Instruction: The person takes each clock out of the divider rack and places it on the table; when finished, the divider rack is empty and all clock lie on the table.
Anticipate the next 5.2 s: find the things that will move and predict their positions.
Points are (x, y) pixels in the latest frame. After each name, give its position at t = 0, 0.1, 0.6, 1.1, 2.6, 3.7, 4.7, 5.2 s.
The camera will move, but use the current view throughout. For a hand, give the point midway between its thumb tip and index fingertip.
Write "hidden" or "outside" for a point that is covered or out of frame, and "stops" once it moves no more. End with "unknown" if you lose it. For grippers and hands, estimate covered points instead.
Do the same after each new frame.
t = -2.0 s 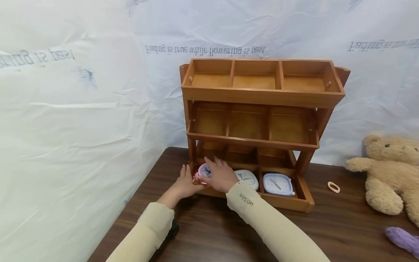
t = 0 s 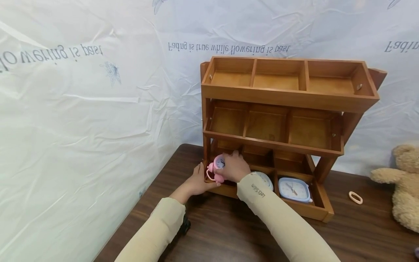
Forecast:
pink twin-bell alarm clock: (220, 164) (221, 163) (223, 167) (222, 190) (212, 214) stops
right hand: (219, 165) (219, 163) (221, 166) (218, 190) (209, 215) (212, 199) (249, 177) (254, 181)

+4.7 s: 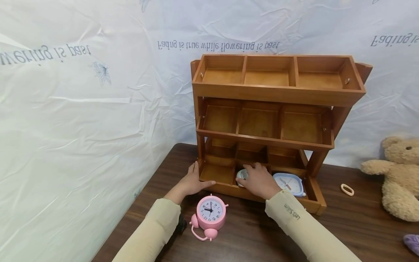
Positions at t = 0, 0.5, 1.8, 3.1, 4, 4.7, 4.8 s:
mint and white rounded clock: (249, 178) (249, 177) (249, 178) (248, 174) (246, 177) (250, 197) (250, 201)
right hand: (243, 174) (249, 178) (249, 179) (249, 173) (247, 175) (250, 196) (250, 201)

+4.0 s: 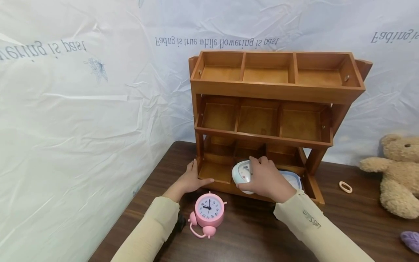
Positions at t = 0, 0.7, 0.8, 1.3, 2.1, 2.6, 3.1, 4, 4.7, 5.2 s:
mint and white rounded clock: (245, 175) (248, 195) (248, 199) (246, 214) (248, 221) (248, 222) (248, 222) (253, 223) stops
right hand: (246, 173) (249, 194) (249, 199) (247, 213) (246, 222) unknown

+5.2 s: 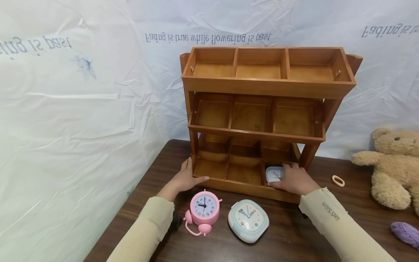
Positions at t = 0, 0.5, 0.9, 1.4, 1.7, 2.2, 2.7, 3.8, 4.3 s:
blue square clock: (278, 176) (278, 176) (277, 175) (279, 174) (280, 173) (284, 171) (288, 183) (297, 211) (302, 218)
right hand: (279, 176) (276, 175) (276, 175) (277, 174) (277, 171) (282, 167) (285, 179) (294, 207) (299, 213)

